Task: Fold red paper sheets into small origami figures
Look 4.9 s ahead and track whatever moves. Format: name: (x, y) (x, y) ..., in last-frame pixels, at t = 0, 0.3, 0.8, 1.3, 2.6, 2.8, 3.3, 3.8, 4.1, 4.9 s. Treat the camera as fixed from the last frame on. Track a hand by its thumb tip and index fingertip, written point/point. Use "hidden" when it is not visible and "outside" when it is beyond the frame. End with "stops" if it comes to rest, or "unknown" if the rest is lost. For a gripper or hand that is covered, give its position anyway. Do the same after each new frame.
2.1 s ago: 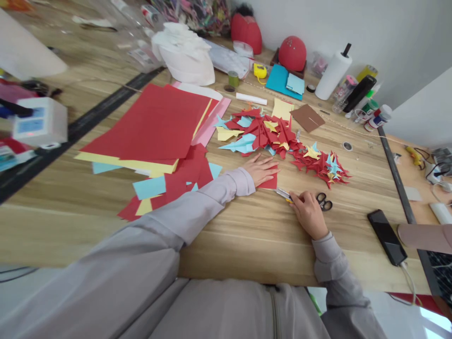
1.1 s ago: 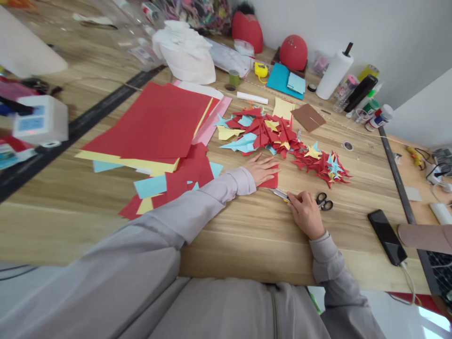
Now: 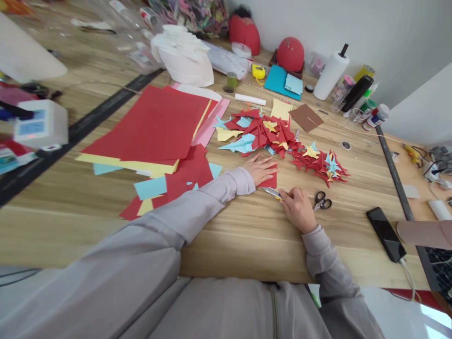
yellow utility knife: (278, 196) (277, 195) (286, 194) (286, 194) (283, 197) (279, 197) (269, 200) (323, 196) (333, 197) (342, 208)
black-handled scissors: (321, 202) (321, 202) (321, 202) (321, 202) (321, 202) (321, 202) (321, 202) (321, 202) (321, 202) (314, 196)
left hand: (272, 176)/(280, 171) (272, 176)/(280, 170) (278, 177)/(282, 170) (268, 175)/(277, 168) (272, 182)/(283, 180) (272, 183)/(282, 180) (272, 182)/(282, 180) (272, 181)/(281, 178) (273, 177)/(279, 173) (264, 184)/(261, 180)
right hand: (282, 201)/(279, 190) (280, 201)/(277, 190) (290, 198)/(285, 189) (290, 199)/(285, 190) (289, 201)/(284, 193) (284, 201)/(279, 193) (276, 203)/(270, 195) (330, 209)/(329, 198) (339, 206)/(340, 198) (309, 197)/(313, 197)

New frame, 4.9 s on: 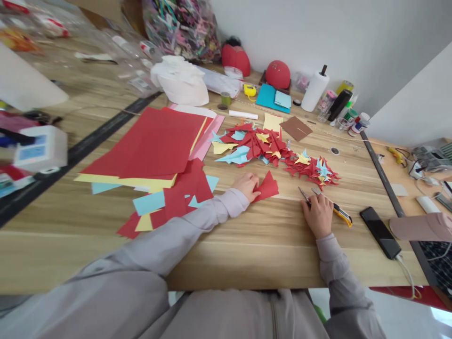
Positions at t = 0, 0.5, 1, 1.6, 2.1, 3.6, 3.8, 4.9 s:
red paper offcut strip: (266, 194) (218, 178) (209, 179) stops
left hand: (260, 192)/(257, 189) (209, 180)/(206, 179) (268, 192)/(259, 185) (265, 194)/(262, 181) (272, 187)/(267, 167) (278, 178)/(276, 174) stops
right hand: (303, 201)/(308, 201) (280, 199)/(279, 191) (278, 192)/(277, 186) (276, 193)/(276, 187) (271, 197)/(274, 189) (288, 185)/(286, 187) (290, 183)/(287, 188) (285, 186)/(284, 187)

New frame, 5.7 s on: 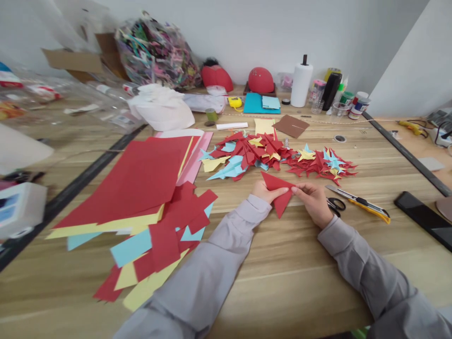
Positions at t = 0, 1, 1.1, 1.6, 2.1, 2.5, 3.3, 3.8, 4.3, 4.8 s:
left hand: (291, 190)/(286, 187) (281, 178)/(279, 178) (280, 178)/(278, 177) (277, 176)/(275, 178) (276, 174)/(275, 176) (275, 174)/(274, 175) (272, 172)/(267, 174) (266, 167)/(266, 172) (276, 175)/(271, 177) (270, 171)/(268, 173)

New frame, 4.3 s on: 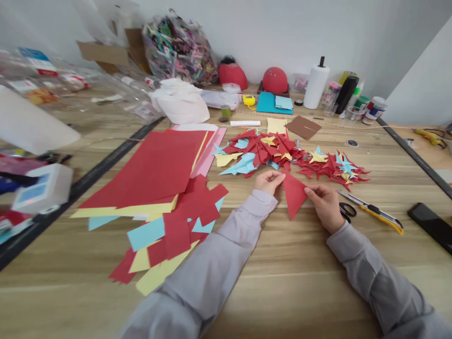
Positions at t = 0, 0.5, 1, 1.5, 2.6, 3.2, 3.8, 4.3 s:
left hand: (288, 175)/(282, 177) (283, 170)/(280, 172) (285, 175)/(281, 173) (284, 176)/(282, 175) (288, 178)/(287, 179) (290, 180)/(288, 183) stops

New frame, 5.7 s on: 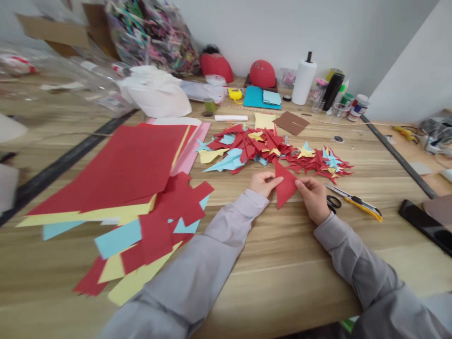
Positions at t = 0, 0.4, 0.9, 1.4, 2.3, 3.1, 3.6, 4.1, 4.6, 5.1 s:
small red folding paper: (285, 186) (283, 186) (278, 191) (278, 193) (286, 184) (282, 192) (279, 174) (276, 173) (269, 178) (271, 190)
left hand: (283, 178)/(280, 180) (283, 180)/(279, 181) (283, 184)/(278, 186) (278, 180)/(275, 188) (260, 205)/(262, 212) (281, 184)/(279, 187) (283, 184)/(274, 162) (272, 177)/(266, 163) (266, 171)/(258, 155) (261, 201)/(268, 199)
right hand: (294, 181)/(294, 182) (295, 179)/(294, 175) (274, 172)/(279, 180) (278, 171)/(285, 179) (292, 162)/(296, 168) (301, 162)/(295, 171) (284, 174)/(289, 180) (286, 168)/(293, 182) (280, 178)/(279, 173) (282, 187)/(278, 184)

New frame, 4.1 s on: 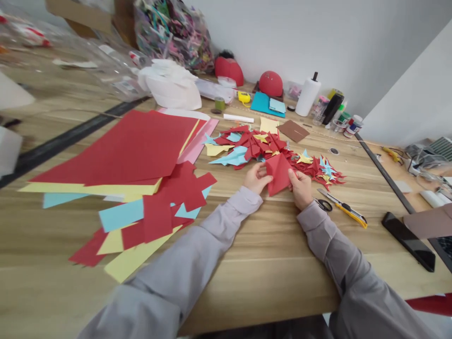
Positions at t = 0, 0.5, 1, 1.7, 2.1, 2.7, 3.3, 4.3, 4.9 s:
small red folding paper: (278, 174) (271, 178) (272, 189) (266, 191) (267, 194) (267, 195) (268, 199) stops
left hand: (274, 177)/(269, 164) (269, 170)/(263, 156) (261, 197)/(268, 196) (252, 196)/(258, 194) (252, 195)/(255, 195) (275, 222)/(273, 203) (277, 229)/(272, 204) stops
right hand: (288, 170)/(293, 184) (281, 179)/(281, 174) (283, 187)/(278, 184) (280, 203)/(277, 195) (281, 197)/(282, 192) (279, 194)/(282, 189) (281, 196)/(283, 194) (281, 196)/(284, 190) unknown

